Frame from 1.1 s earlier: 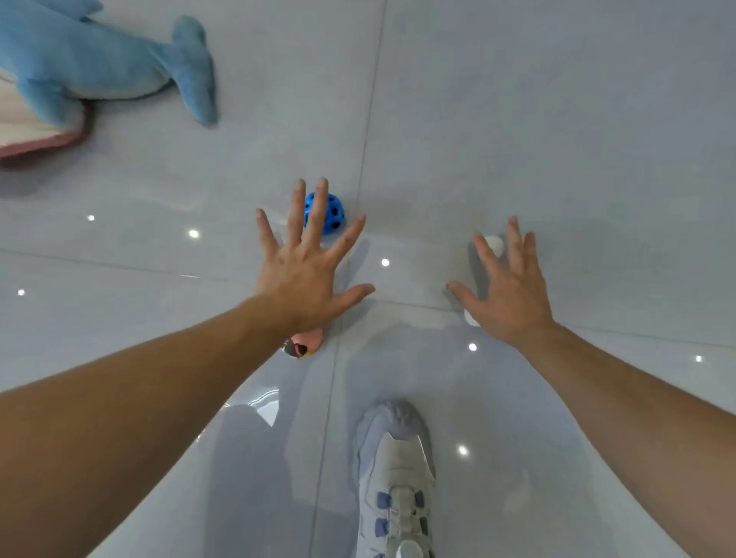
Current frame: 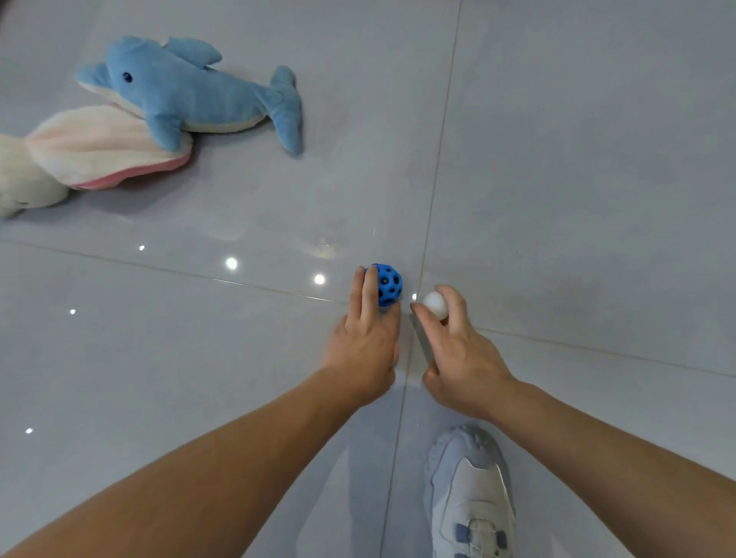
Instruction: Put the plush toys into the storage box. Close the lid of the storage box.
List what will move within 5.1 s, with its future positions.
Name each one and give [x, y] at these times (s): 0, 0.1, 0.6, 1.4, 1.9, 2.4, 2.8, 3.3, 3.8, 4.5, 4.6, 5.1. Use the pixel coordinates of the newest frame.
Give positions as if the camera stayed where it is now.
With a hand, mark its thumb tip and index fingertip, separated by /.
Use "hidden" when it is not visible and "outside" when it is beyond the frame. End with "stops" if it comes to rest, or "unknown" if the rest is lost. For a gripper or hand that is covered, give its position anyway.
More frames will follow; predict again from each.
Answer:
blue perforated ball: [383, 284] [375, 284] outside outside outside stops
small white round-ended toy: [436, 311] [430, 312] outside outside hidden hidden hidden hidden hidden hidden hidden hidden
white and pink rabbit plush: [69, 155] [69, 155] [69, 155] [69, 155] [69, 155] [69, 155] [68, 170] outside hidden outside outside outside
blue dolphin plush: [190, 94] [190, 94] [190, 94] [190, 94] [190, 94] [190, 94] [191, 90] outside hidden hidden outside outside
left hand: [387, 343]/[393, 306] [379, 342]/[386, 304] outside outside unknown
right hand: [436, 362]/[418, 304] [432, 363]/[411, 304] outside outside unknown

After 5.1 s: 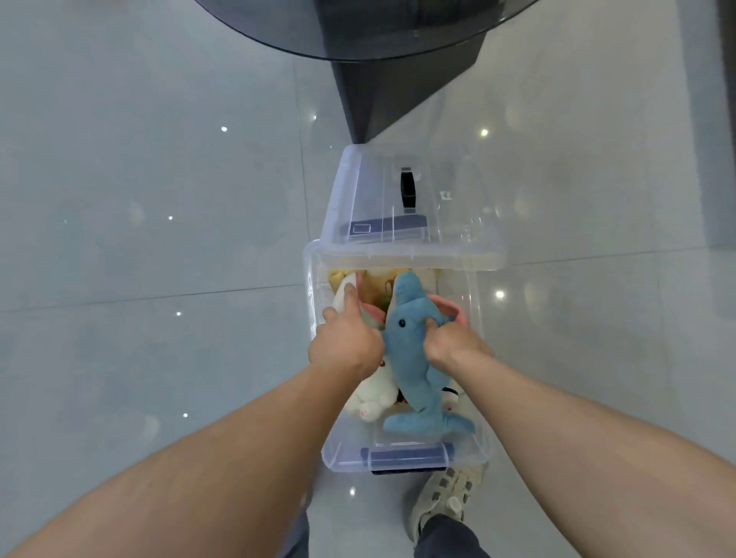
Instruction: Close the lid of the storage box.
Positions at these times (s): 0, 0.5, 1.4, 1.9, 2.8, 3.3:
clear box lid with black handle: [409, 205] [409, 205] [394, 303] [393, 342] stops
left hand: [364, 327]/[347, 277] [328, 284]/[298, 262] [392, 306]/[394, 273] [366, 297]/[382, 244] [405, 277]/[402, 215] [406, 285]/[401, 210]
right hand: [432, 320]/[436, 319] [432, 281]/[429, 280] [427, 430]/[440, 430] [410, 462]/[424, 470] [419, 456]/[451, 464] [419, 450]/[448, 481]

